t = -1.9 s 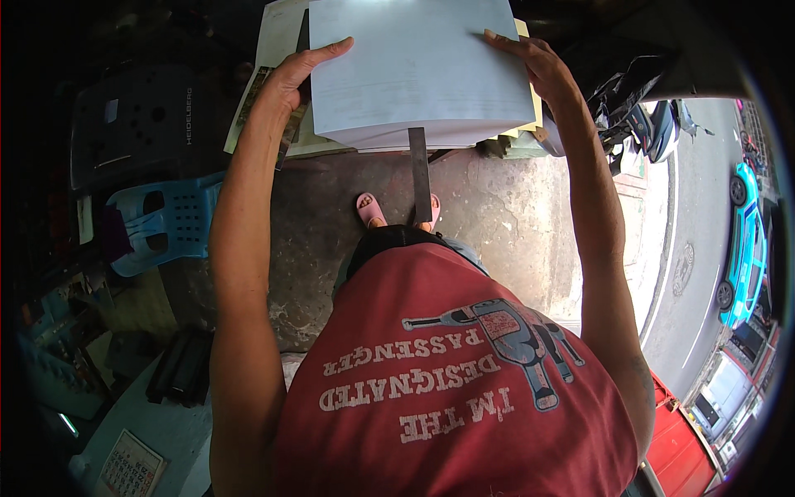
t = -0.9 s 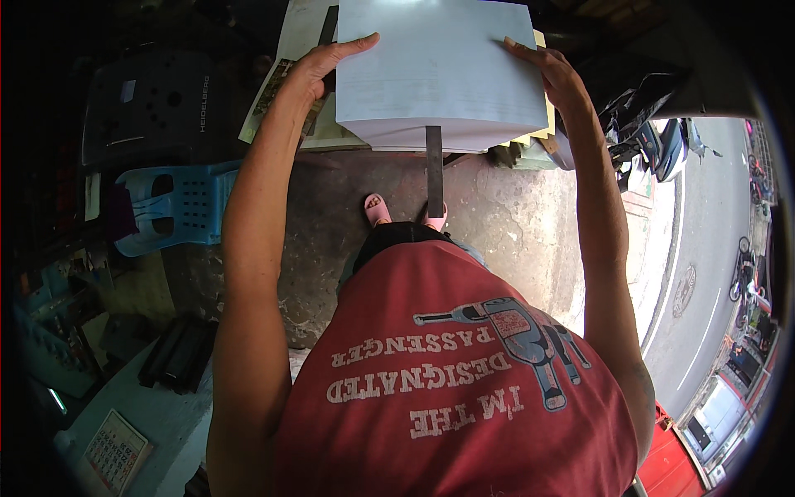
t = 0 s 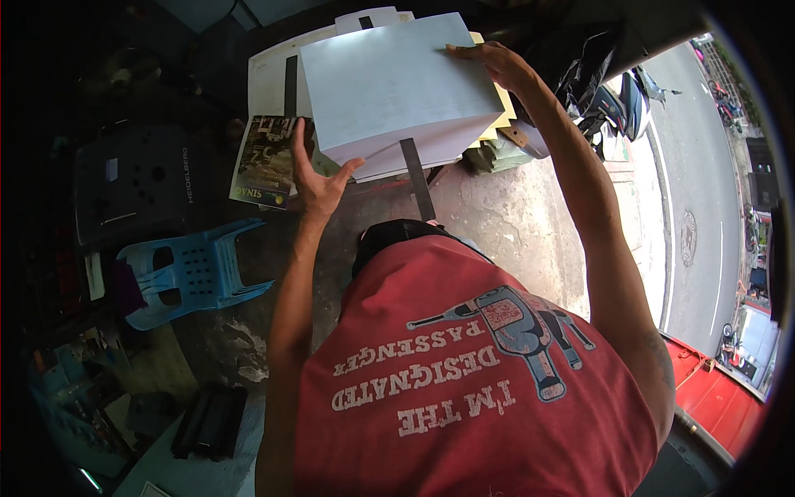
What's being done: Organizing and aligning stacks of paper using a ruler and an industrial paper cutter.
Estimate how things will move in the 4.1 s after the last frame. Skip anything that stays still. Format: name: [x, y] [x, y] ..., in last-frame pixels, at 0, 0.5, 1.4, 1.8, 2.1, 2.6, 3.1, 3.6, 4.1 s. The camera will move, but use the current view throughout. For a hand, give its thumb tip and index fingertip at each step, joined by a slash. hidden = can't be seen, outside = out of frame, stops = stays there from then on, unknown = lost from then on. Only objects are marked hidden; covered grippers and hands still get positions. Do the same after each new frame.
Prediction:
left hand: [365, 161]/[311, 120] [362, 148]/[345, 150] [361, 147]/[346, 146] [357, 148]/[348, 147] [343, 154]/[339, 152] [313, 137]/[289, 115] [345, 113]/[342, 104] [342, 114]/[341, 106] [324, 51]/[311, 35]
right hand: [454, 49]/[448, 57] [461, 51]/[454, 55] [470, 61]/[451, 48] [457, 52]/[453, 56] [455, 47]/[451, 55] [453, 48]/[447, 52] [455, 50]/[452, 56] [422, 113]/[428, 98] [426, 130]/[433, 108]

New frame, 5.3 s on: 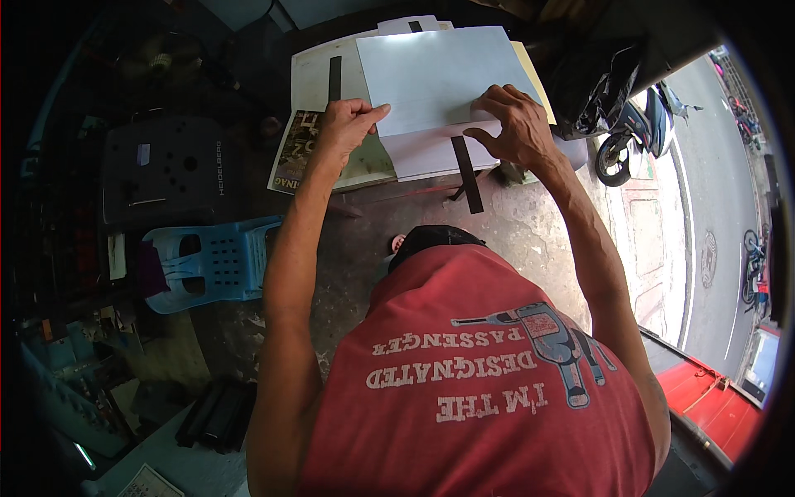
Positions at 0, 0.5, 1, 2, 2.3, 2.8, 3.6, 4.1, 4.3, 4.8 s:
long metal ruler: [466, 169] [466, 169] [466, 169] [466, 169] [466, 169] [465, 166] [631, 256] [461, 95] [459, 95] [433, 102]
left hand: [391, 108]/[379, 120] [394, 111]/[380, 122] [394, 113]/[381, 122] [405, 137]/[410, 128] stops
right hand: [474, 129]/[480, 108] [474, 128]/[481, 109] [473, 125]/[480, 107] [473, 124]/[480, 109] [526, 121]/[525, 116] [481, 177]/[476, 187] [611, 408]/[607, 408] [481, 175]/[473, 188] [505, 158]/[521, 151] [447, 172]/[446, 167]

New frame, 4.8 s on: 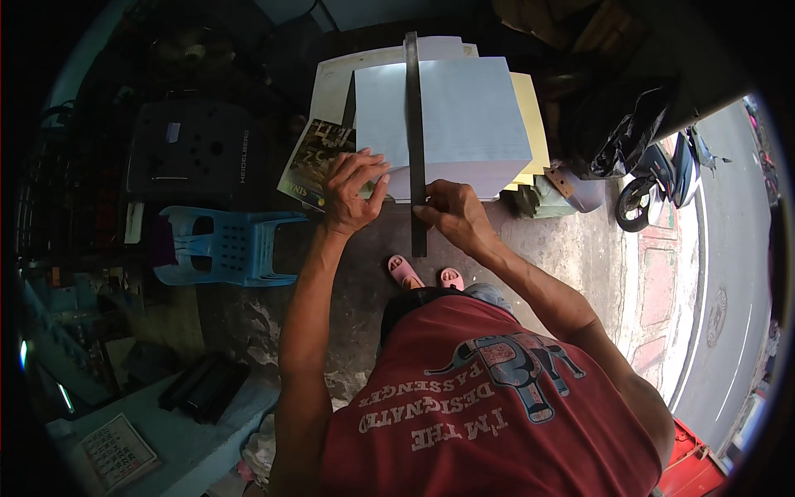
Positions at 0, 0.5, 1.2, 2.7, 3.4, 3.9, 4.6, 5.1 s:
left hand: [381, 173]/[386, 165] [380, 178]/[386, 167] [353, 295]/[347, 279] outside outside outside outside outside
right hand: [420, 207]/[424, 200] [475, 178]/[500, 121] [494, 159]/[516, 112] [318, 451]/[313, 448] outside outside outside outside

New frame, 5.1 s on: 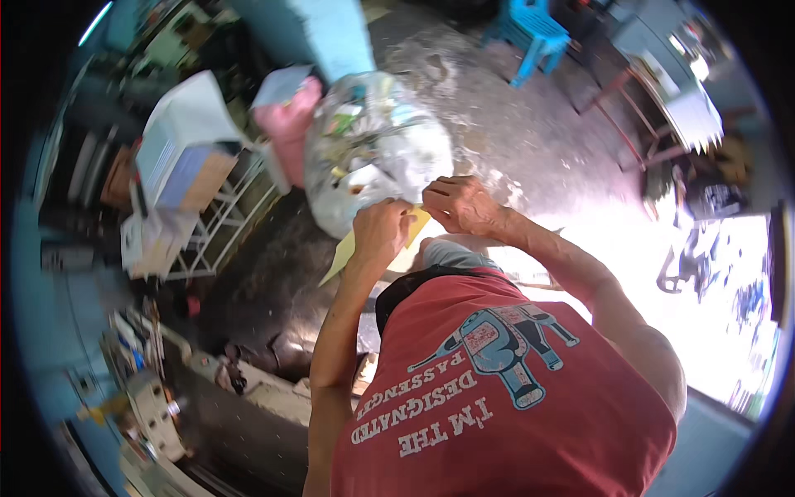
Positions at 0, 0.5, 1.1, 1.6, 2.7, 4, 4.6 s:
yellow paper sheet: [407, 234] [555, 153] [637, 99] [689, 90] [719, 127] [712, 117] [712, 117]
left hand: [414, 219]/[407, 203] [538, 135]/[532, 134] [611, 96]/[609, 95] [661, 73]/[659, 74] [703, 109]/[701, 114] [693, 103]/[689, 112] [623, 139]/[615, 141]
right hand: [432, 207]/[435, 201] [560, 146]/[559, 142] [649, 116]/[650, 119] [699, 109]/[701, 113] [726, 145]/[724, 145] [722, 151]/[716, 151] [659, 163]/[658, 169]

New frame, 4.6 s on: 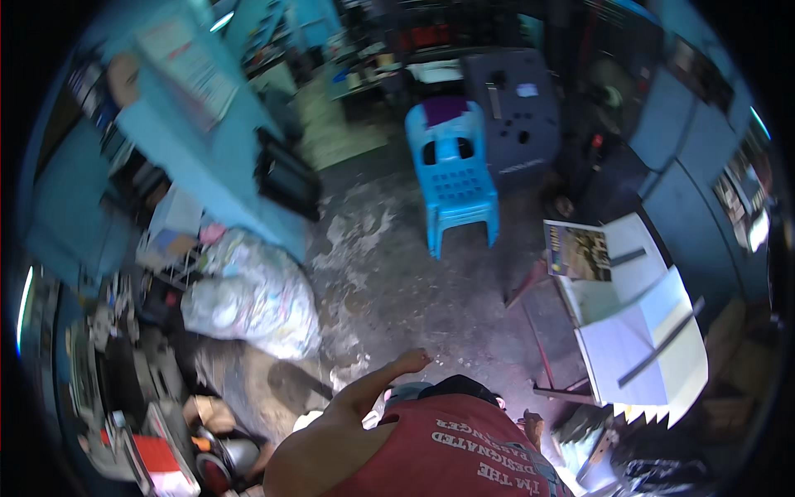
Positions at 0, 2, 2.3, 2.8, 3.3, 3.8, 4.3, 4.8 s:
left hand: [435, 359]/[428, 357] [185, 389]/[189, 391] [176, 367]/[177, 367] [161, 308]/[162, 308] [154, 232]/[154, 224] [172, 220]/[170, 207] [168, 216]/[168, 207] [166, 214]/[166, 207]
right hand: [530, 408]/[526, 414] [189, 325]/[192, 320] [188, 316]/[190, 313] [174, 260]/[176, 257] [164, 223]/[173, 220] [168, 222]/[174, 219] [164, 218]/[168, 215] [171, 202]/[171, 208]

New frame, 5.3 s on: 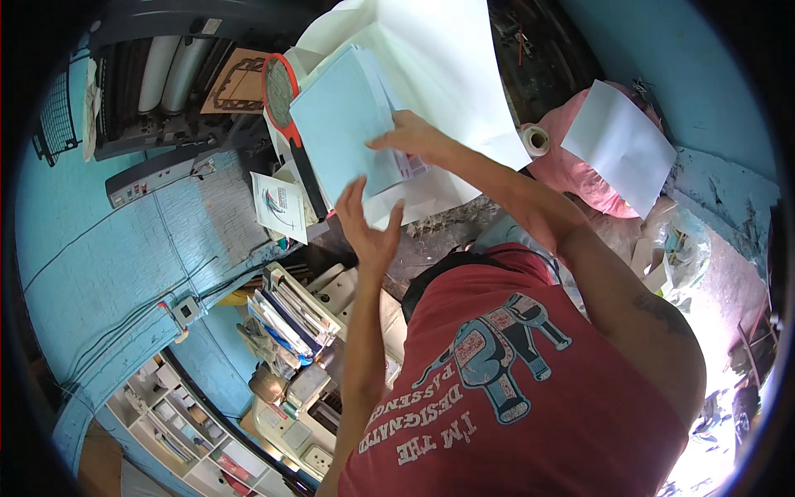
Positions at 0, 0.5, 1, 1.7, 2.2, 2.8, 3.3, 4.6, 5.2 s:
bundle of light blue paper: [348, 124] [349, 213] [362, 384] [407, 412] [404, 415] [410, 411] [394, 436] [401, 426] [401, 413]
left hand: [406, 201]/[380, 177] [347, 273]/[354, 256] [363, 420]/[355, 406] [414, 420]/[426, 419] [418, 421]/[419, 427] [412, 418]/[420, 420] [412, 449]/[414, 445] [419, 433]/[419, 438] [415, 429]/[422, 428]
right hand: [364, 137]/[382, 135] [370, 252]/[375, 219] [362, 298]/[359, 331] [392, 408]/[388, 404] [391, 412]/[388, 406] [401, 416]/[396, 405] [376, 428]/[379, 422] [382, 424]/[373, 421] [385, 407]/[380, 400]

